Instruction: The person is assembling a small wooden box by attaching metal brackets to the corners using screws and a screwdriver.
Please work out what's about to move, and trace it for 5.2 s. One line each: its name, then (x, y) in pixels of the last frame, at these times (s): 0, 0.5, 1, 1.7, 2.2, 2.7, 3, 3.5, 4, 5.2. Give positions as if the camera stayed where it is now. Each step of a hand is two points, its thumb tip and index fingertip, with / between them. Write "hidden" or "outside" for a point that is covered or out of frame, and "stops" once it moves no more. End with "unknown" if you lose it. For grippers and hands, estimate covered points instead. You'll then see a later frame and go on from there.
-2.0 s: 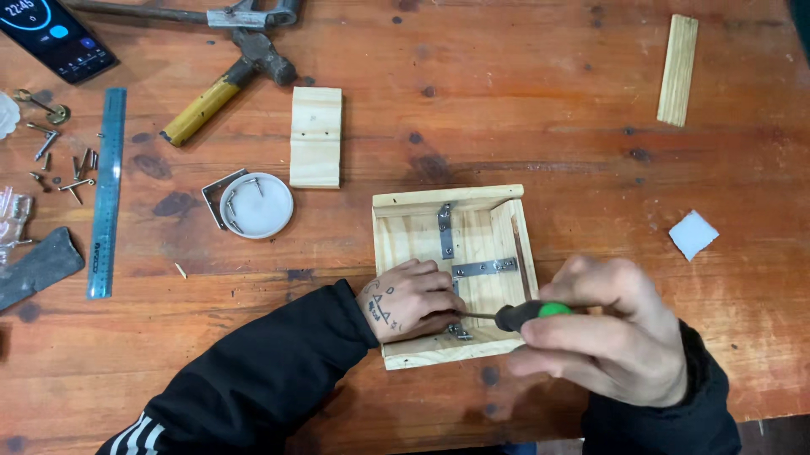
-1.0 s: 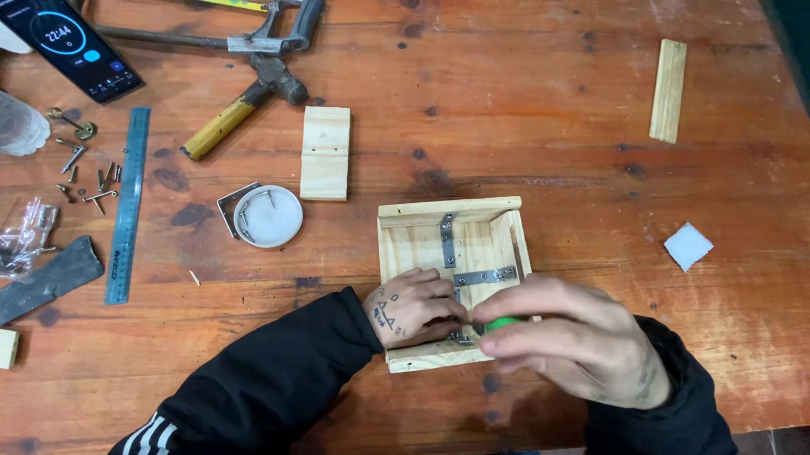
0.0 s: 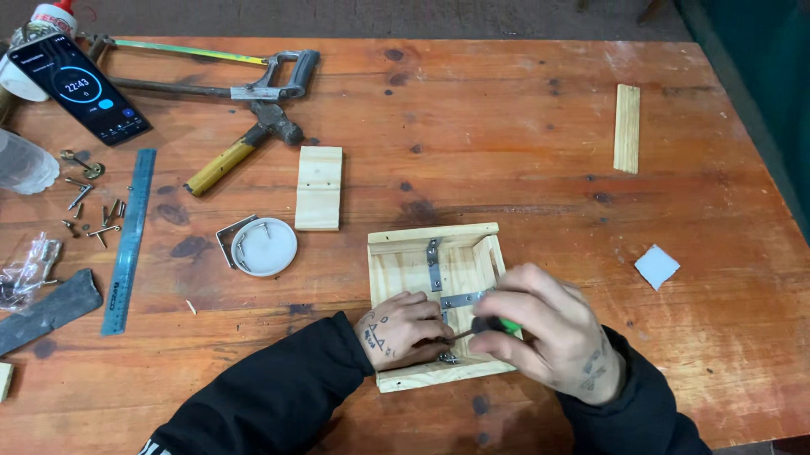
screwdriver with black and green handle: (483, 326) (479, 368) (476, 365) (472, 360) (477, 350) (481, 339) (486, 373) (484, 352) (481, 331) (479, 356)
right hand: (467, 348)/(486, 313) (449, 396)/(457, 365) (493, 399)/(468, 384) (487, 398)/(464, 386) (502, 382)/(479, 382) (480, 349)/(468, 304) (463, 402)/(460, 366) (502, 386)/(470, 358) (503, 355)/(487, 330) (445, 375)/(484, 343)

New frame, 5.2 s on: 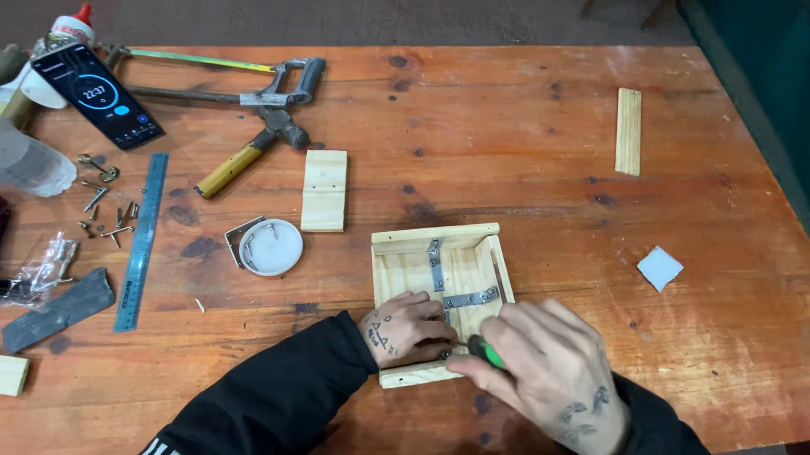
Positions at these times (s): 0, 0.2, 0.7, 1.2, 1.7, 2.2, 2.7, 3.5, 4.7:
screwdriver with black and green handle: (478, 346) (482, 321) (480, 339) (470, 346) (460, 354) (507, 309) (492, 298) (484, 286) (479, 282)
left hand: (451, 345)/(453, 338) (451, 346)/(453, 335) (452, 345)/(455, 336) (452, 350)/(456, 337) (444, 340)/(438, 332) (447, 317)/(447, 313) (446, 323)/(443, 312) (446, 320)/(445, 311) (452, 328)/(444, 310)
right hand: (445, 365)/(483, 334) (463, 340)/(479, 292) (452, 353)/(479, 325) (473, 392)/(446, 374) (449, 379)/(437, 336) (506, 320)/(503, 284) (488, 309)/(485, 278) (479, 310)/(477, 257) (486, 288)/(469, 240)

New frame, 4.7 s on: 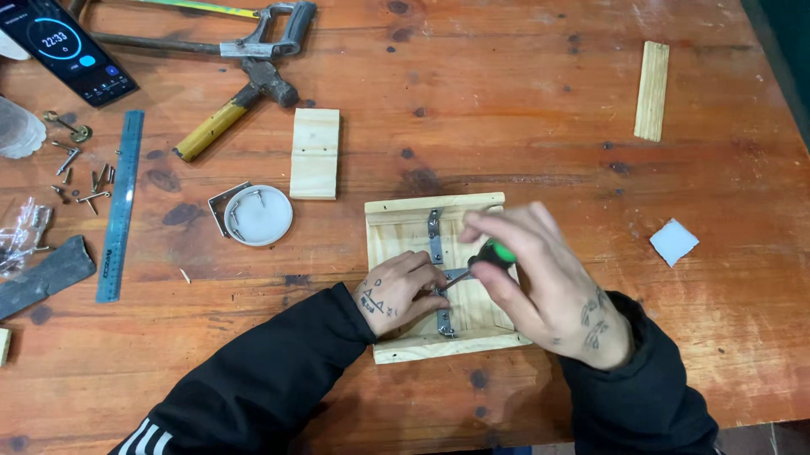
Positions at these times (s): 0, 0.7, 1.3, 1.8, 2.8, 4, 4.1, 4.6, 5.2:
screwdriver with black and green handle: (480, 263) (471, 261) (484, 255) (487, 252) (493, 275) (496, 266) (492, 260) (476, 268) (470, 285)
right hand: (488, 270)/(471, 215) (492, 260)/(471, 223) (465, 255)/(477, 228) (513, 241)/(496, 200) (458, 294)/(483, 260) (483, 274)/(505, 250) (492, 266)/(491, 215) (486, 273)/(487, 223) (493, 290)/(465, 265)

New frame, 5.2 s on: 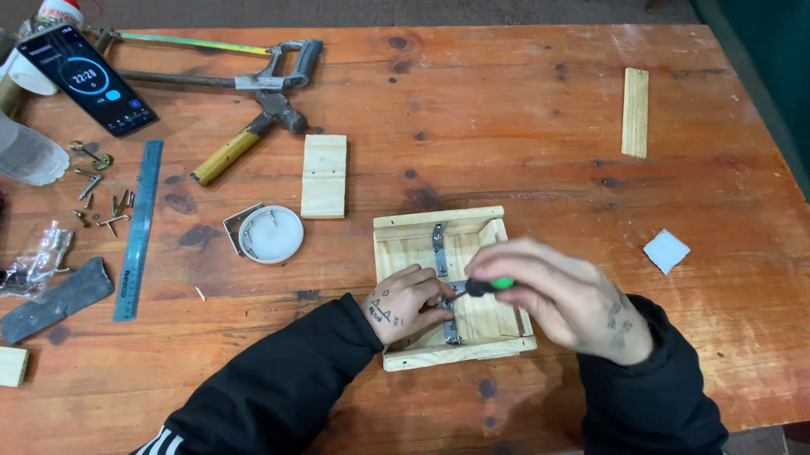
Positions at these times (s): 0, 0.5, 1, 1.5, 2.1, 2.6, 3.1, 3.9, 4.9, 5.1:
screwdriver with black and green handle: (477, 287) (489, 274) (486, 276) (483, 278) (485, 282) (478, 294) (658, 161) (537, 221) stops
open wooden box with brackets: (451, 288) (451, 288) (450, 289) (452, 289) (452, 289) (453, 287) (451, 289) (451, 289) (445, 303) (445, 304)
left hand: (455, 316)/(447, 299) (455, 315)/(448, 297) (454, 315)/(453, 294) (454, 316)/(452, 297) (455, 316)/(451, 297) (455, 314)/(453, 294) (428, 296)/(429, 277) (379, 251)/(374, 209) (383, 380)/(362, 316) (372, 376)/(355, 317)
right hand: (499, 291)/(472, 269) (478, 284)/(502, 247) (487, 299)/(466, 295) (486, 288)/(482, 237) (477, 300)/(491, 273) (498, 300)/(488, 264) (698, 234)/(669, 221) (536, 265)/(552, 260) (495, 381)/(522, 327) (498, 387)/(525, 338)

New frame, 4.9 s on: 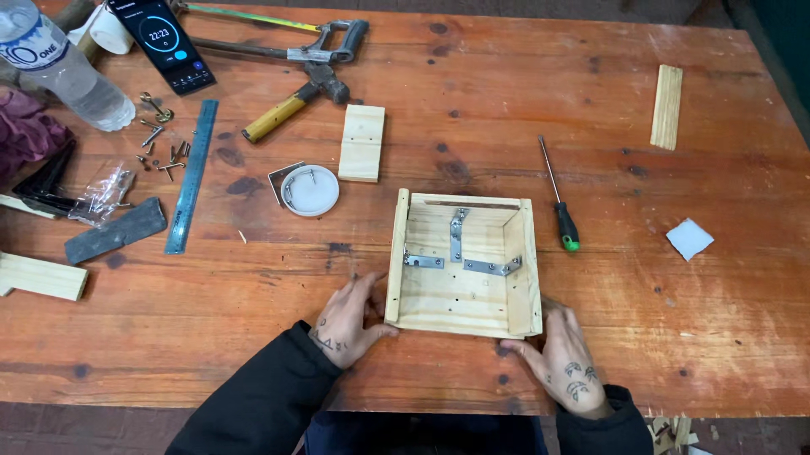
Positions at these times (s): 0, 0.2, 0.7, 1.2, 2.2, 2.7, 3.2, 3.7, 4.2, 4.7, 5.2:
wooden panel with two holes: (362, 143) (362, 143) (364, 134) (352, 162) (448, 381) (448, 381) (448, 381) (448, 381) (448, 381) (450, 379) (437, 429)
metal L-bracket: (275, 177) (275, 177) (275, 177) (277, 175) (282, 172) (250, 161) (238, 156) (272, 186) (461, 390) (461, 371) (509, 385)
left hand: (398, 333)/(384, 272) (388, 328)/(377, 271) (386, 156)/(368, 137) (367, 205)/(337, 164) (278, 172)/(278, 157) (248, 159)/(248, 153) (246, 151)/(245, 163) (258, 171)/(246, 189) (464, 373)/(451, 371) (444, 412)/(434, 370) outside/(408, 450)
right hand: (506, 345)/(536, 297) (509, 349)/(538, 305) (514, 346)/(541, 318) (513, 343)/(527, 317) (516, 347)/(539, 307) (524, 349)/(531, 321) (539, 342)/(538, 335) (553, 335)/(548, 336) (466, 381)/(464, 354) (470, 364)/(466, 352) (523, 377)/(523, 367)

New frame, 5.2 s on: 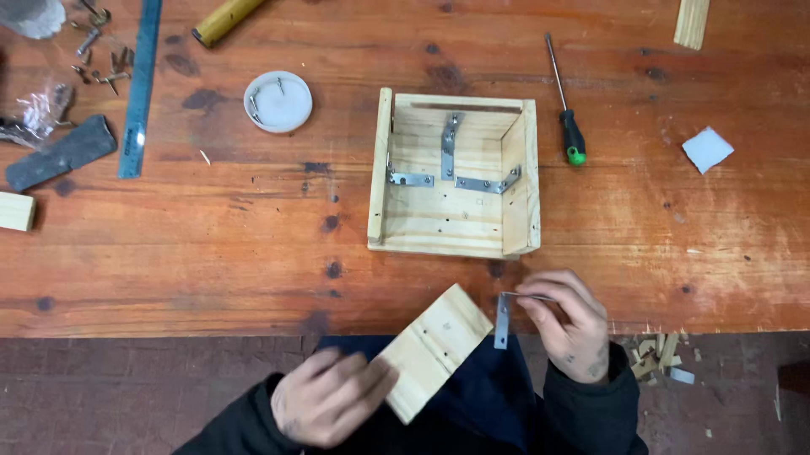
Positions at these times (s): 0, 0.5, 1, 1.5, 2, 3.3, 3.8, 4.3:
wooden panel with two holes: (429, 353) (428, 303) (446, 294) (447, 291) (446, 291) (453, 292) stops
metal L-bracket: (505, 308) (500, 300) (461, 290) (456, 278) (454, 281) stops
white plastic lid holding screws: (278, 101) (278, 101) (278, 101) (278, 101) (278, 101) (293, 132) (301, 155) (304, 156)
left hand: (373, 398)/(399, 373) (481, 351)/(492, 341) (444, 323)/(430, 283) (453, 317)/(443, 282) (453, 316)/(446, 286) (264, 109)/(271, 103) (312, 148)/(311, 136) (312, 149)/(315, 150)
right hand: (521, 299)/(520, 290) (515, 293)/(516, 281) (475, 276)/(470, 261) (459, 263)/(455, 252) (455, 267)/(455, 253) (498, 295)/(495, 289) stops

